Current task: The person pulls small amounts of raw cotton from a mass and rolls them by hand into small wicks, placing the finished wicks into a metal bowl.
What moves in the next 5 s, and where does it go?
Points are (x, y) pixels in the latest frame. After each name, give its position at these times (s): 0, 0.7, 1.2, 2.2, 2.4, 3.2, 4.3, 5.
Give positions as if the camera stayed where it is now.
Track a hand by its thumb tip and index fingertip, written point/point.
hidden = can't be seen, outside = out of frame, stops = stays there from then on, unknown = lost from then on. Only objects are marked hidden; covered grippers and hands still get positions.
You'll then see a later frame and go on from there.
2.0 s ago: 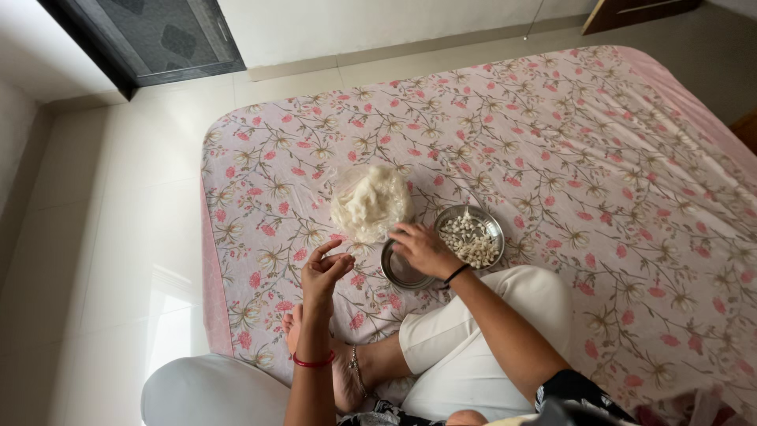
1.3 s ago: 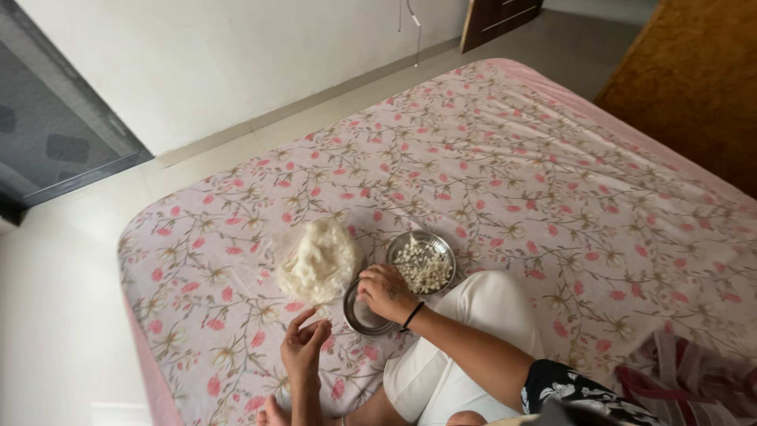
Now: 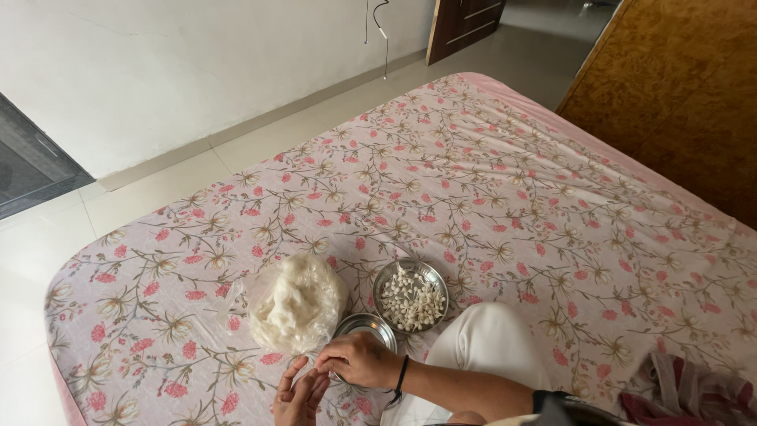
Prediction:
small white cotton wick: (318, 369) (317, 363) (309, 381) (303, 400) (307, 393) (310, 403) (301, 397) (308, 401)
left hand: (310, 377)/(304, 361) (319, 374)/(302, 357) (313, 396)/(300, 377) (293, 407)/(289, 391) (287, 408)/(285, 392) (311, 411)/(299, 392) (291, 411)/(288, 396) (302, 410)/(295, 394)
right hand: (322, 367)/(320, 364) (318, 361)/(325, 365) (312, 381)/(323, 383) (311, 401)/(310, 396) (314, 387)/(318, 385) (308, 393)/(309, 396) (310, 397)/(312, 394) (311, 395)/(316, 398)

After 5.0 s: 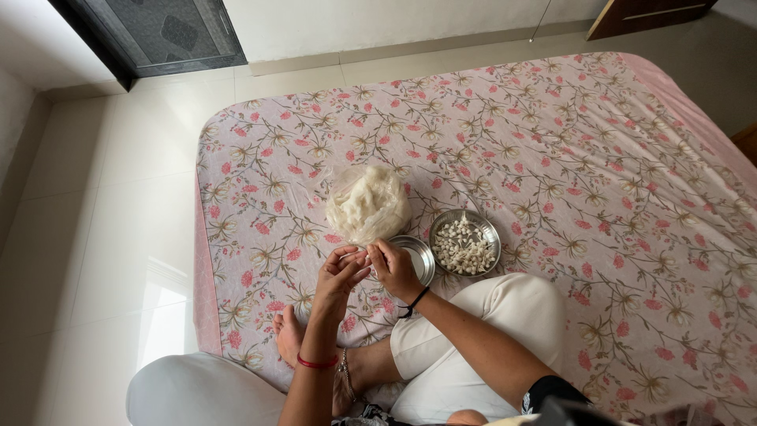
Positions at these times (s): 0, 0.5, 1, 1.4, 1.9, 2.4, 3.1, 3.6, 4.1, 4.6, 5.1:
small white cotton wick: (364, 254) (366, 257) (359, 249) (361, 246) (461, 225) hidden hidden hidden hidden hidden hidden
left hand: (358, 260)/(355, 249) (363, 264)/(359, 250) (353, 257)/(350, 250) (347, 254)/(349, 248) (338, 248)/(342, 246) (331, 247)/(336, 244) (372, 210)/(365, 203) (376, 204)/(368, 195) (351, 214)/(345, 208) (369, 204)/(361, 193) (366, 208)/(360, 202)
right hand: (370, 247)/(371, 254) (369, 246)/(373, 257) (368, 250)/(367, 243) (370, 246)/(373, 245) (456, 225)/(468, 228) (453, 186)/(466, 204) (392, 189)/(390, 183) (396, 191)/(394, 183) (376, 193)/(373, 191) (372, 196)/(372, 179) (390, 181)/(389, 164)

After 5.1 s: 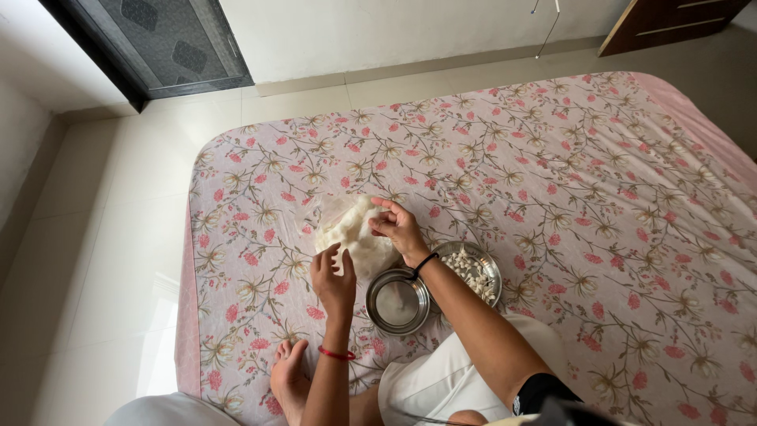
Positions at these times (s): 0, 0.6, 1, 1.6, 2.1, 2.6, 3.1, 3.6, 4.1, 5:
small white cotton tuft: (371, 218) (341, 262) (337, 269) (338, 262) (329, 277) (333, 272) (334, 270) (332, 273) (333, 272) (346, 257)
left hand: (345, 252)/(338, 245) (340, 281)/(332, 267) (337, 282)/(329, 270) (312, 275)/(305, 270) (320, 281)/(313, 266) (330, 283)/(320, 269) (333, 282)/(325, 268) (324, 280)/(317, 268) (326, 280)/(317, 268) (314, 276)/(305, 272)
right hand: (371, 222)/(372, 203) (342, 270)/(341, 247) (347, 268)/(343, 244) (346, 270)/(345, 243) (346, 282)/(336, 255) (339, 273)/(335, 263) (342, 271)/(338, 267) (337, 283)/(333, 269) (337, 291)/(332, 268) (350, 260)/(349, 256)

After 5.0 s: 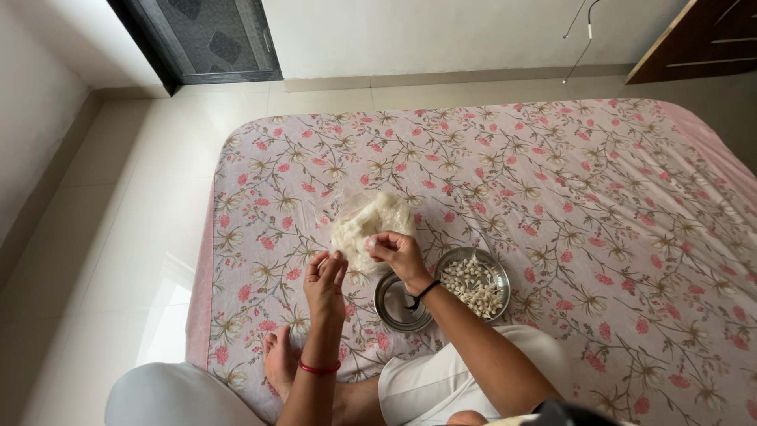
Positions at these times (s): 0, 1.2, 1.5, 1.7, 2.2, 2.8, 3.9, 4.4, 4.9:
small white cotton tuft: (367, 245) (376, 222) (379, 221) (379, 223) (371, 230) (355, 249) (361, 251) stops
left hand: (334, 259)/(325, 255) (362, 220)/(355, 216) (368, 215)/(362, 213) (367, 217)/(362, 214) (350, 237)/(345, 233) (345, 252)/(340, 245) (352, 253)/(346, 246) (355, 253)/(349, 245) (360, 255)/(354, 243)
right hand: (371, 247)/(369, 244) (382, 224)/(381, 224) (385, 224)/(385, 225) (389, 222)/(387, 223) (388, 226)/(383, 225) (364, 256)/(364, 245) (374, 249)/(366, 246) stops

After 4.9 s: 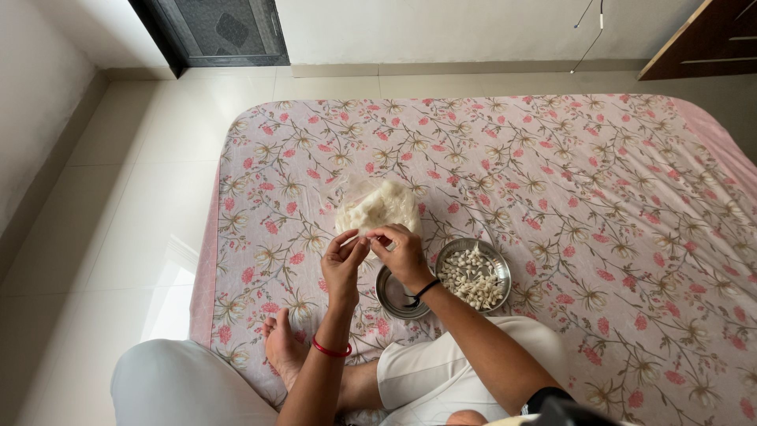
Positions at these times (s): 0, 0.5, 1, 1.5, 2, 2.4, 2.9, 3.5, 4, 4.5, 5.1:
left hand: (362, 243)/(356, 231) (362, 244)/(354, 231) (362, 246)/(353, 233) (365, 250)/(350, 230) (363, 247)/(350, 232) (362, 247)/(351, 232) (363, 248)/(352, 234) (344, 241)/(347, 232) (358, 248)/(347, 232) stops
right hand: (372, 241)/(369, 233) (369, 242)/(371, 224) (371, 244)/(375, 214) (374, 247)/(371, 240) stops

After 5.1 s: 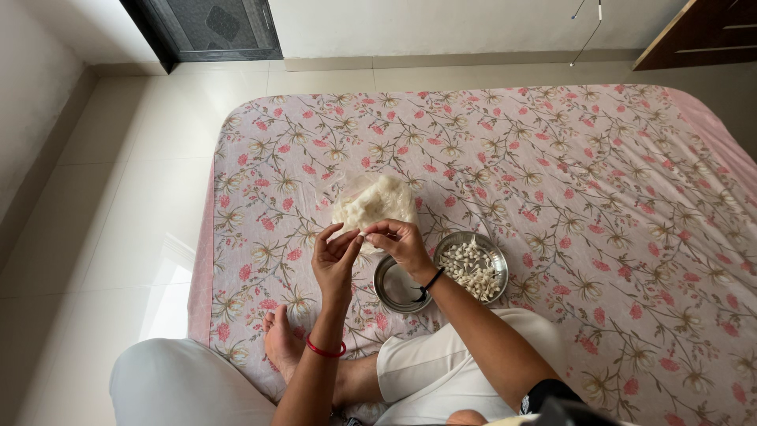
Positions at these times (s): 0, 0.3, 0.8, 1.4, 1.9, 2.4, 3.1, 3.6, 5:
small white cotton tuft: (362, 234) (364, 238) (363, 252) (361, 250) stops
left hand: (356, 241)/(342, 225) (359, 244)/(346, 226) (360, 251)/(355, 228) (356, 252)/(345, 235) (365, 253)/(356, 235) (359, 253)/(354, 232) stops
right hand: (372, 238)/(368, 233) (375, 238)/(370, 235) (374, 251)/(365, 245) (374, 247)/(372, 242) (373, 252)/(373, 246) (370, 258)/(366, 244) (371, 252)/(367, 245) stops

